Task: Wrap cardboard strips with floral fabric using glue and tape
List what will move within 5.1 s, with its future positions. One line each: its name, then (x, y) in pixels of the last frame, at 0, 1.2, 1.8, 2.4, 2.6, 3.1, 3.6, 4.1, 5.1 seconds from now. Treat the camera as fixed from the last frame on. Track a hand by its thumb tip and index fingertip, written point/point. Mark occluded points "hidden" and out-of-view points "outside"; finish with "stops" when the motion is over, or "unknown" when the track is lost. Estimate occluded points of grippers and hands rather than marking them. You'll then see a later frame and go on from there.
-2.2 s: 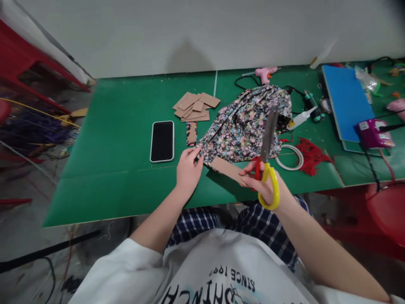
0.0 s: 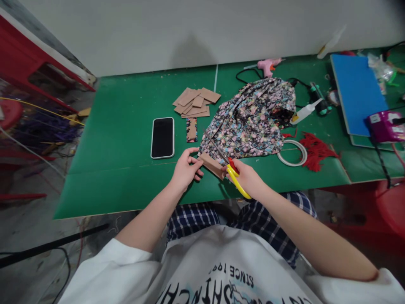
scissors with yellow and red handles: (229, 168) (223, 167) (224, 167) (223, 167) (223, 167) (247, 159) (249, 160) (254, 164) (248, 170)
brown cardboard strip: (213, 165) (213, 167) (212, 166) (212, 166) (212, 166) (214, 168) (217, 173) (216, 175) (212, 176)
left hand: (204, 161)/(199, 150) (203, 154)/(199, 147) (202, 151)/(202, 152) (201, 148)/(201, 150) (205, 151)/(201, 151) (207, 156)/(198, 150) (209, 160)/(201, 153) (209, 163)/(204, 154) (208, 170)/(211, 167)
right hand: (226, 175)/(225, 170) (226, 177)/(228, 174) (226, 177)/(227, 173) (226, 177)/(228, 174) (226, 177)/(229, 175) (231, 169)/(238, 168) (234, 163)/(238, 169) (229, 169)/(239, 169) (221, 178)/(232, 175)

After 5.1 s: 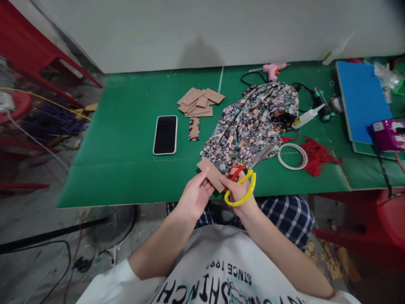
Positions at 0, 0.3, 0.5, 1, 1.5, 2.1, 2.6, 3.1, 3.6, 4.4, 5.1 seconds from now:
scissors with yellow and red handles: (248, 171) (251, 172) (251, 174) (256, 218) (250, 206) (246, 201) stops
right hand: (220, 177)/(232, 175) (222, 179)/(233, 177) (225, 180)/(236, 179) (269, 239)/(257, 237) (256, 218)/(252, 222) (251, 210)/(250, 216) (250, 209)/(250, 216) (252, 210)/(251, 216) (251, 208)/(252, 216) stops

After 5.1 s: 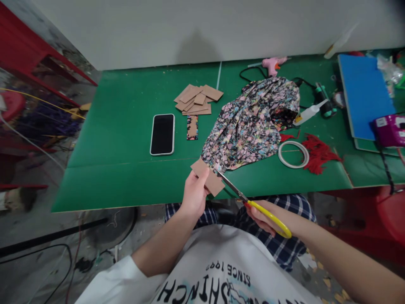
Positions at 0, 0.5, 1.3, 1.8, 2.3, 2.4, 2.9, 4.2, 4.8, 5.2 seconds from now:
scissors with yellow and red handles: (247, 202) (248, 203) (247, 199) (249, 203) (275, 216) (290, 199) (261, 144) hidden (239, 220) (240, 215)
brown cardboard strip: (208, 177) (208, 177) (199, 187) (191, 177) (185, 168) stops
left hand: (210, 168)/(208, 164) (211, 168)/(208, 165) (201, 176)/(197, 169) (198, 168)/(193, 153) (209, 147)/(202, 132) (217, 145)/(207, 129) (222, 136)/(216, 124) (218, 178)/(206, 156) (215, 177)/(199, 157) (215, 178)/(199, 158)
right hand: (251, 208)/(255, 217) (256, 213)/(253, 220) (254, 205)/(251, 216) (255, 206)/(252, 222) (274, 225)/(271, 230) (272, 204)/(273, 208) (249, 150)/(252, 146) unknown

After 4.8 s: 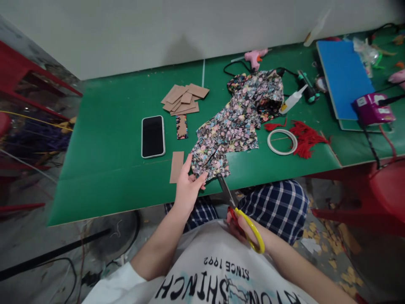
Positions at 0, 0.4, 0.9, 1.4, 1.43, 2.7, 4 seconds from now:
scissors with yellow and red handles: (235, 210) (236, 206) (238, 204) (257, 176) (254, 174) (237, 206) (264, 175)
left hand: (207, 172)/(190, 154) (207, 172)/(190, 155) (205, 172)/(188, 155) (204, 169)/(191, 152) (206, 170)/(195, 153) (211, 173)/(214, 172) (213, 169)/(215, 169)
right hand: (240, 215)/(228, 224) (235, 208)/(232, 220) (236, 207)/(238, 223) (236, 185)/(244, 186) (234, 183)/(243, 183) (240, 210)/(233, 221) (235, 186)/(246, 181)

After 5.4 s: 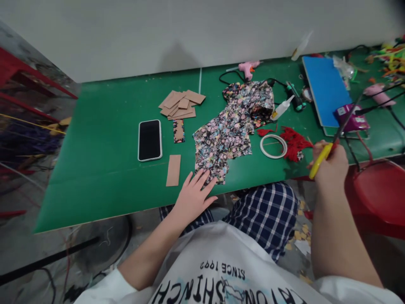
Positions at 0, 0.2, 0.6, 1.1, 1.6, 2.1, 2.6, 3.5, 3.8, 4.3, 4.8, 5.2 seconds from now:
scissors with yellow and red handles: (332, 142) (322, 163) (253, 218) (244, 226) (242, 225) (237, 217) (236, 213) (237, 211) (246, 218) (258, 202) (256, 185) (255, 185)
left hand: (215, 196)/(217, 180) (215, 199)/(216, 181) (218, 196)/(221, 183) (218, 193)/(220, 195) (221, 186)/(221, 186) (222, 189)/(224, 189) (223, 190)/(225, 189) (222, 189)/(225, 188) (215, 189)/(217, 186) (216, 196)/(220, 188) (225, 203)/(229, 204) (218, 186)/(231, 198)
right hand: (315, 145)/(318, 147) (318, 172)/(293, 167) (261, 234)/(245, 227) (248, 236)/(239, 240) (244, 235)/(236, 240) (238, 224)/(229, 230) (236, 217)/(229, 227) (235, 218)/(236, 230) (257, 228)/(241, 237) (265, 209)/(258, 219) (257, 188)/(263, 201) (259, 187)/(263, 199)

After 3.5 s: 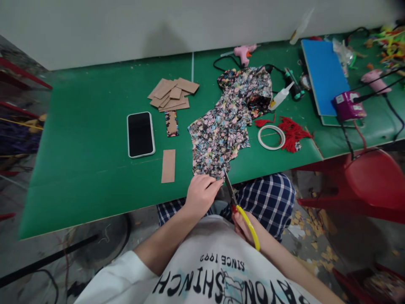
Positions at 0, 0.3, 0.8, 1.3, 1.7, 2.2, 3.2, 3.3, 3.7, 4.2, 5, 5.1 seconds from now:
scissors with yellow and red handles: (236, 205) (245, 212) (257, 195) (255, 178) (254, 178) (253, 178) (253, 177) (253, 177) (253, 177) (261, 175) (261, 178) (261, 178)
left hand: (220, 184)/(223, 182) (213, 183)/(215, 180) (214, 191)/(218, 183) (224, 197)/(227, 198) (216, 181)/(229, 192) (219, 181)/(228, 195) (219, 181)/(228, 195) (219, 181)/(228, 196) (219, 184)/(230, 192) (218, 183)/(219, 176) (223, 176)/(224, 183) (225, 177)/(225, 183)
right hand: (235, 212)/(235, 223) (257, 222)/(240, 229) (264, 202)/(257, 212) (256, 181)/(262, 194) (258, 180)/(262, 192) (255, 181)/(263, 192) (254, 184)/(264, 191) (253, 183)/(264, 190) (256, 186)/(270, 187) (265, 180)/(275, 189) (271, 189)/(272, 192) (271, 190)/(271, 192)

